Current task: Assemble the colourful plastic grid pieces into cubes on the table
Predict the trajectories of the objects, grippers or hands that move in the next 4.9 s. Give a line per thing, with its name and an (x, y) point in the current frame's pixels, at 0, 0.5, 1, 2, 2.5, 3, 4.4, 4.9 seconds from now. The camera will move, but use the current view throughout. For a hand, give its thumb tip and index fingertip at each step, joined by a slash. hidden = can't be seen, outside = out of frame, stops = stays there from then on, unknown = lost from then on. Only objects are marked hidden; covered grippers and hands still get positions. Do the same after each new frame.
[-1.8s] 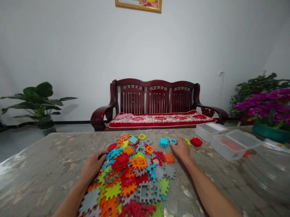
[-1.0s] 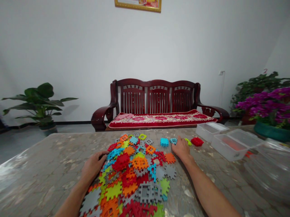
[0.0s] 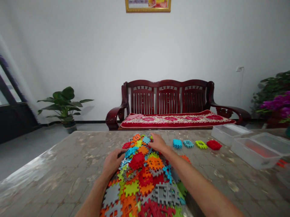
pale blue gear-edged piece: (146, 140) (150, 139) (190, 141) stops
pile of colourful grid pieces: (144, 177) (144, 177) (144, 177) (144, 177) (146, 168) (147, 170) (149, 174) (150, 173)
left hand: (124, 154)/(127, 151) (124, 154)/(127, 151) (124, 153)/(127, 151) (120, 149)/(123, 147) unknown
right hand: (150, 144)/(149, 136) (153, 143)/(152, 136) (190, 144)/(192, 141) (169, 156)/(165, 155) (168, 157)/(168, 162) (167, 158)/(166, 160) (167, 159)/(164, 158) (168, 157)/(166, 159)

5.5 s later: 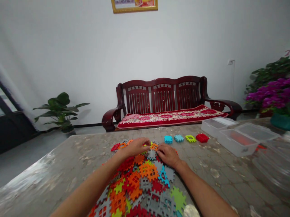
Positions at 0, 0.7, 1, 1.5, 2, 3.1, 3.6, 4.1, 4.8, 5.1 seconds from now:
bright blue grid piece: hidden (123, 152) (123, 152) (123, 152) (123, 152) (124, 151) (121, 150) (168, 138) (166, 146) (166, 146)
pile of colourful grid pieces: (140, 177) (140, 184) (136, 178) stops
left hand: (149, 148)/(151, 147) (114, 155)/(115, 151) (113, 153)/(117, 149) (115, 153)/(117, 150) (116, 154)/(118, 151) (111, 149)/(115, 143) (110, 149)/(115, 144) (116, 151)/(118, 148) (117, 153)/(118, 150) (116, 152)/(118, 150)
right hand: (159, 151)/(157, 154) (168, 151)/(164, 148) (173, 148)/(171, 147) (172, 146)/(170, 148) (171, 148)/(169, 149) (123, 153)/(125, 145) (122, 149)/(121, 146) (168, 133)/(167, 133) (168, 146)/(168, 144) (167, 148)/(168, 145)

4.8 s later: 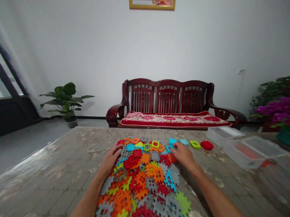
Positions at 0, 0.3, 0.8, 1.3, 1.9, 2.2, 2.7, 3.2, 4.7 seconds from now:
bright blue grid piece: (170, 148) (170, 148) (172, 149) (173, 144) (173, 140) stops
pale blue gear-edged piece: (165, 151) (165, 151) (165, 151) (165, 151) (165, 151) (165, 151) (165, 151) (165, 150) (186, 156)
right hand: (172, 148)/(172, 147) (171, 151)/(172, 148) (173, 152)/(175, 148) (174, 150)/(177, 144) (174, 140)/(177, 138) (174, 147)/(174, 144) (170, 154)/(167, 150) (164, 152)/(165, 147) (189, 159)/(190, 149)

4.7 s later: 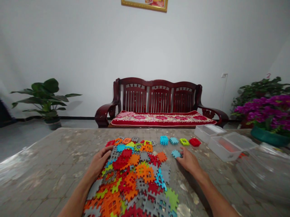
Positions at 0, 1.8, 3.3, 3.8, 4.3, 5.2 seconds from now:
pale blue gear-edged piece: (176, 154) (174, 140) stops
pile of colourful grid pieces: (132, 175) (132, 175) (131, 180) (128, 180) (127, 172) (132, 171)
right hand: (179, 157)/(179, 147) (175, 148)/(173, 143) (163, 210)/(152, 167) outside/(140, 204) outside/(128, 184) (157, 210)/(155, 175)

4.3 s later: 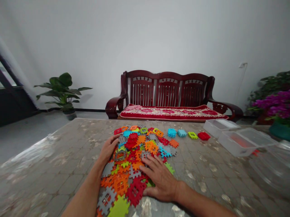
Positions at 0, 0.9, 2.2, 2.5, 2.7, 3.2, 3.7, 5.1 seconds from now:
pile of colourful grid pieces: (137, 159) (141, 158) (139, 153) (138, 155) (139, 155) (138, 149) (139, 150) (134, 157)
left hand: (120, 139)/(120, 136) (145, 172)/(145, 152) (147, 166)/(149, 165) (143, 142)/(145, 136) (141, 141)/(142, 132) (156, 173)/(154, 147) (155, 165)/(153, 145) (119, 166)/(119, 145)
right hand: (143, 200)/(139, 168) (165, 192)/(163, 163) (161, 163)/(159, 162) (155, 139)/(154, 137) (159, 139)/(158, 133) (170, 163)/(167, 140) (164, 163)/(161, 141) (152, 155)/(150, 141)

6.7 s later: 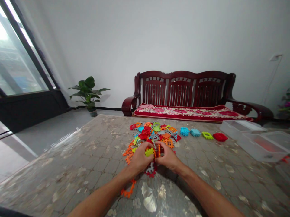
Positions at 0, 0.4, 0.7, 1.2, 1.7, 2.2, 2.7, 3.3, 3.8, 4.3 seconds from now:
pile of colourful grid pieces: (152, 137) (152, 137) (152, 137) (152, 144) (152, 143) (154, 137) stops
handful of orange, green and grey pieces: (153, 151) (156, 132) (152, 139) (153, 139) hidden hidden hidden hidden hidden hidden
handful of grey, red and green pieces: hidden hidden (146, 164) (145, 163) (144, 158) (145, 155) (146, 154) (144, 151) (148, 149) (151, 131)
left hand: (150, 155)/(153, 149) (153, 135)/(156, 130) (144, 138)/(145, 134) (131, 169)/(136, 148) (134, 162)/(134, 149) (140, 174)/(143, 150) (144, 161)/(142, 151) (141, 155)/(141, 147) (145, 153)/(145, 149) (149, 135)/(150, 129)
right hand: (155, 161)/(153, 143) (154, 129)/(155, 125) (157, 140)/(158, 132) (153, 176)/(154, 151) (153, 166)/(151, 153) (154, 155)/(149, 148) (152, 164)/(148, 145) (152, 161)/(149, 143) (151, 157)/(149, 143) (154, 135)/(153, 125)

